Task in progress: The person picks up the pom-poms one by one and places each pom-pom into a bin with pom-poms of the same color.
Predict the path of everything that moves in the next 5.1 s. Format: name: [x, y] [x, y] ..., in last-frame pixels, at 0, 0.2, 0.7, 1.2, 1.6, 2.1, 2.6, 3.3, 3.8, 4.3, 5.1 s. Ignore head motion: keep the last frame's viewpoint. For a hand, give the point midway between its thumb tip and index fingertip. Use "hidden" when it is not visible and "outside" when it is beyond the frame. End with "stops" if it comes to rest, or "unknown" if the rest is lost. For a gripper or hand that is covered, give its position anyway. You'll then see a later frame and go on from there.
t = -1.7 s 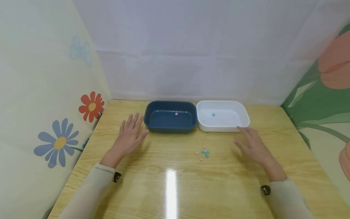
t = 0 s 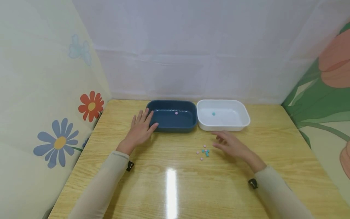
small pink pom-pom: [205, 146] [205, 146] [205, 146] [205, 146] [205, 146] [205, 146] [205, 146] [205, 146] [206, 143] [204, 138] [199, 130]
right hand: [206, 139] [204, 140] [201, 143] [200, 145] [199, 145] [199, 146] [199, 146] [200, 146] [200, 144] [199, 139] [194, 131]

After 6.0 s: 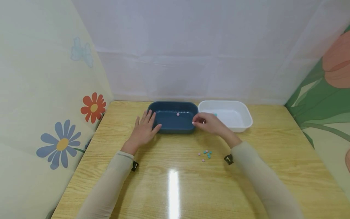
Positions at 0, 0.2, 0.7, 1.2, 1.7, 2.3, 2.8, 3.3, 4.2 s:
small pink pom-pom: [193, 123] [192, 121] [189, 118] [187, 114] [187, 112] [187, 110] [178, 121] stops
right hand: [187, 124] [186, 122] [183, 118] [181, 115] [180, 113] [181, 111] [182, 110] [183, 111] [188, 119]

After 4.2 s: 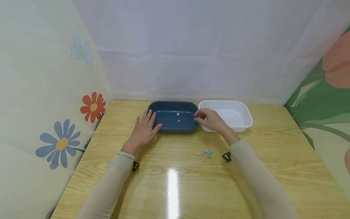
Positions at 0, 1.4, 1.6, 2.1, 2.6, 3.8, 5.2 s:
right hand: [189, 119] [193, 138] [193, 141] [193, 146] [192, 150] [193, 154] [193, 151]

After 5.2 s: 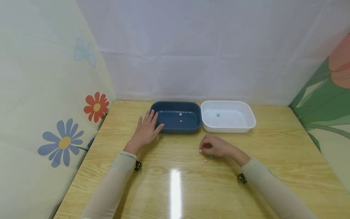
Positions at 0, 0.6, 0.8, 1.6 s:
small pink pom-pom: [200, 151] [199, 142] [199, 135] [194, 123]
right hand: [195, 152] [194, 143] [194, 136] [189, 124]

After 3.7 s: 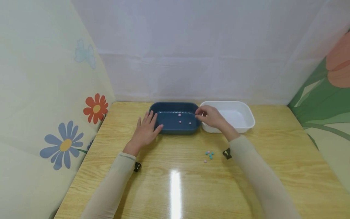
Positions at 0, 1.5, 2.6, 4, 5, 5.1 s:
right hand: [190, 116] [199, 139] [201, 159] [199, 164] [196, 160] [196, 158]

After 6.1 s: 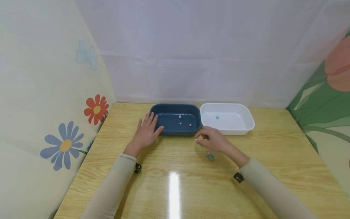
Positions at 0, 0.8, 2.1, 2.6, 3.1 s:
small pink pom-pom: [196, 140] [190, 129] [187, 116] [187, 115] hidden
right hand: [190, 141] [184, 130] [181, 117] [181, 115] [184, 113]

